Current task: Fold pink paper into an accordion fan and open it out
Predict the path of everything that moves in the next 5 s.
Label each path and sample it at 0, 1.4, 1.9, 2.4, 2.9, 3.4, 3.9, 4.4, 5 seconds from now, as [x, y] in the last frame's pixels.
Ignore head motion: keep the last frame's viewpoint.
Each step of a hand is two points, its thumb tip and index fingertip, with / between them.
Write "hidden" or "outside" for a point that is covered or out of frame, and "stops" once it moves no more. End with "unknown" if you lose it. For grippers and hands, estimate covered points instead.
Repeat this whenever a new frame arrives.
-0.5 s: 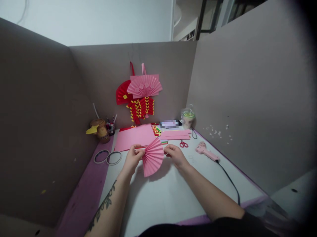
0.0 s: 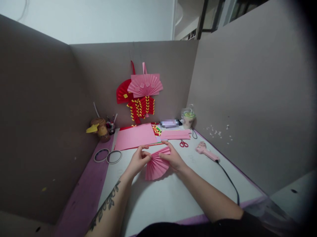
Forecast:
pink pleated paper fan: [157, 165] [154, 161] [155, 165] [155, 166] [154, 166] [152, 161] [152, 161] [155, 166] [151, 160]
left hand: [151, 156]/[148, 149] [147, 154]/[142, 148] [149, 156]/[145, 150] [150, 157]/[146, 150] [148, 155]/[144, 149] [144, 152]/[139, 147] [146, 152]/[141, 148] [150, 156]/[146, 150] [144, 152]/[140, 147]
right hand: [159, 155]/[161, 142] [165, 150]/[170, 137] [160, 153]/[171, 138] [158, 156]/[169, 137] [161, 154]/[170, 137] [165, 149]/[173, 135] [162, 151]/[165, 138] [159, 155]/[163, 139] [169, 147]/[172, 134]

